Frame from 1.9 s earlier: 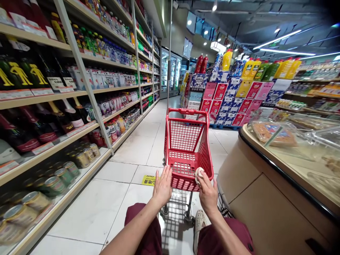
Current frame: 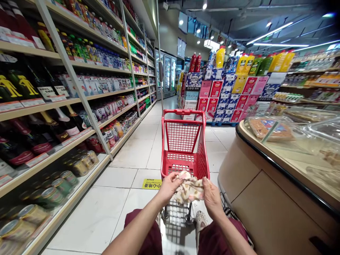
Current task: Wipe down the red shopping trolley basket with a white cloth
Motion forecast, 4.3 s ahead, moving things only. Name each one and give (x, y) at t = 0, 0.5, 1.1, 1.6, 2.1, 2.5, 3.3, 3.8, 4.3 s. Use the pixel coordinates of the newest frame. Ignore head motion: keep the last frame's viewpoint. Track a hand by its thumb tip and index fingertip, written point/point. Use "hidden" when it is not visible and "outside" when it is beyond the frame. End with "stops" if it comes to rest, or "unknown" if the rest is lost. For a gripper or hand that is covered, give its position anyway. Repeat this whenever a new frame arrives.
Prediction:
white patterned cloth: (189, 188) (199, 185) (184, 203) (184, 211) (199, 178) (191, 182) (198, 178) (199, 177) (205, 173)
left hand: (185, 179)/(183, 177) (189, 196)/(189, 173) (180, 202)/(174, 178) (164, 199)/(168, 201) (193, 185)/(193, 175) (169, 178)/(171, 172) (175, 177)/(176, 169) (177, 174)/(179, 169) (176, 173)/(179, 168)
right hand: (204, 178)/(195, 180) (206, 165)/(201, 172) (203, 192)/(201, 181) (205, 208)/(210, 217) (200, 176)/(198, 170) (195, 185)/(191, 178) (194, 181)/(188, 174) (199, 180)/(192, 171) (204, 179)/(199, 170)

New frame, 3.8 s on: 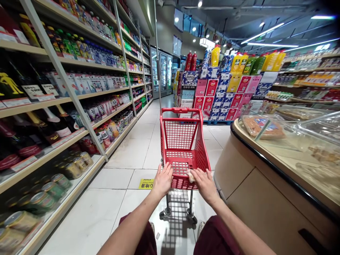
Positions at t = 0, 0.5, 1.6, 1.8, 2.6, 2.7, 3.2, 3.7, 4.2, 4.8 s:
red shopping trolley: (183, 151) (183, 149) (184, 148) (184, 147) (177, 149) (174, 149) (167, 152) (166, 152) (168, 152) (169, 150)
white patterned cloth: (194, 176) (200, 173) (181, 172) (198, 171) (205, 173) (207, 172) (196, 161) (201, 156) (186, 157) (194, 155)
left hand: (172, 175)/(174, 169) (172, 174)/(174, 169) (167, 175)/(171, 166) (168, 171)/(170, 170) (177, 170)/(179, 156) (173, 169)/(176, 155) (162, 164)/(163, 150) (162, 166)/(166, 152) (164, 166)/(164, 151) (165, 165)/(165, 151)
right hand: (195, 179)/(187, 171) (199, 179)/(194, 170) (182, 178)/(176, 170) (196, 179)/(192, 169) (202, 182)/(199, 170) (206, 179)/(202, 169) (197, 167)/(192, 157) (192, 161)/(187, 152) (188, 162)/(183, 153) (193, 161)/(188, 153)

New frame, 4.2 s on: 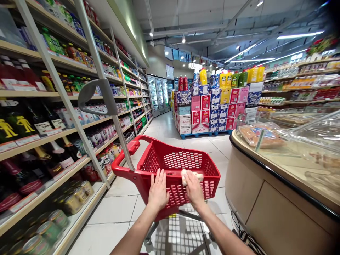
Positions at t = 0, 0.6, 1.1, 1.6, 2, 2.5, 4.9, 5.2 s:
white patterned cloth: (191, 176) (198, 173) (212, 172) (198, 172) (191, 173) (160, 172) (209, 186) (211, 190)
left hand: (168, 190)/(166, 173) (169, 188)/(168, 172) (170, 190)/(170, 173) (163, 186)/(162, 171) (166, 188)/(165, 172) (136, 183)/(133, 167) (160, 183)/(162, 170) (160, 183)/(162, 170)
right hand: (193, 182)/(186, 173) (198, 180)/(192, 171) (203, 180)/(197, 170) (198, 179)/(193, 170) (189, 179)/(184, 170) (162, 177)/(157, 169) (213, 188)/(208, 185) (215, 190)/(211, 189)

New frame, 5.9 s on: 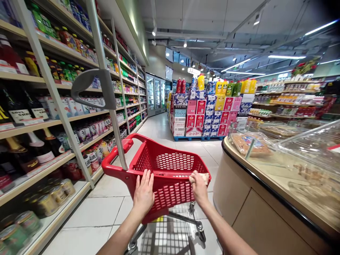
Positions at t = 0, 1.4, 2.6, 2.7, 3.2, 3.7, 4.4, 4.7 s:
white patterned cloth: (199, 178) hidden (199, 178) (200, 180) (186, 178) (198, 177) (192, 178) (201, 175)

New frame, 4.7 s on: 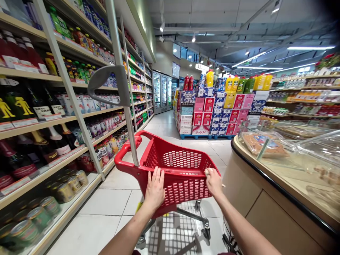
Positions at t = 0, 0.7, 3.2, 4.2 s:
white patterned cloth: (208, 173) (182, 175) hidden (194, 173)
left hand: (161, 187)/(163, 171) (153, 187)/(158, 171) (127, 181)/(132, 166) (159, 187)/(162, 171)
right hand: (204, 174)/(198, 170) (181, 179)/(175, 171) unknown

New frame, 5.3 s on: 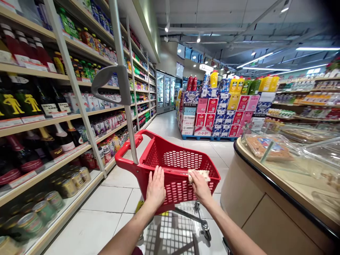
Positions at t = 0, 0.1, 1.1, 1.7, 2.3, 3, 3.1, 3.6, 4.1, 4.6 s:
red shopping trolley: (171, 171) (171, 172) (173, 176) (172, 179) (168, 181) (169, 179) (170, 179) (174, 178) (173, 176) (172, 173)
white patterned cloth: (198, 175) (202, 178) (196, 180) (135, 126) (134, 127) (134, 126) (139, 144) (137, 165) (160, 171) (176, 174)
left hand: (161, 188)/(163, 170) (161, 188)/(164, 171) (139, 179)/(141, 163) (127, 181)/(133, 164) (130, 184)/(136, 166) (125, 186)/(132, 165) (125, 186)/(133, 165) (128, 186)/(133, 166) (130, 183)/(133, 164) (145, 184)/(150, 166)
right hand: (201, 183)/(194, 173) (200, 182)/(195, 173) (190, 183)/(185, 175) (137, 142)/(131, 132) (135, 148)/(125, 142) (139, 150)/(128, 145) (140, 158)/(129, 153) (142, 173)/(133, 169) (159, 175)/(155, 169) (173, 176)/(170, 170)

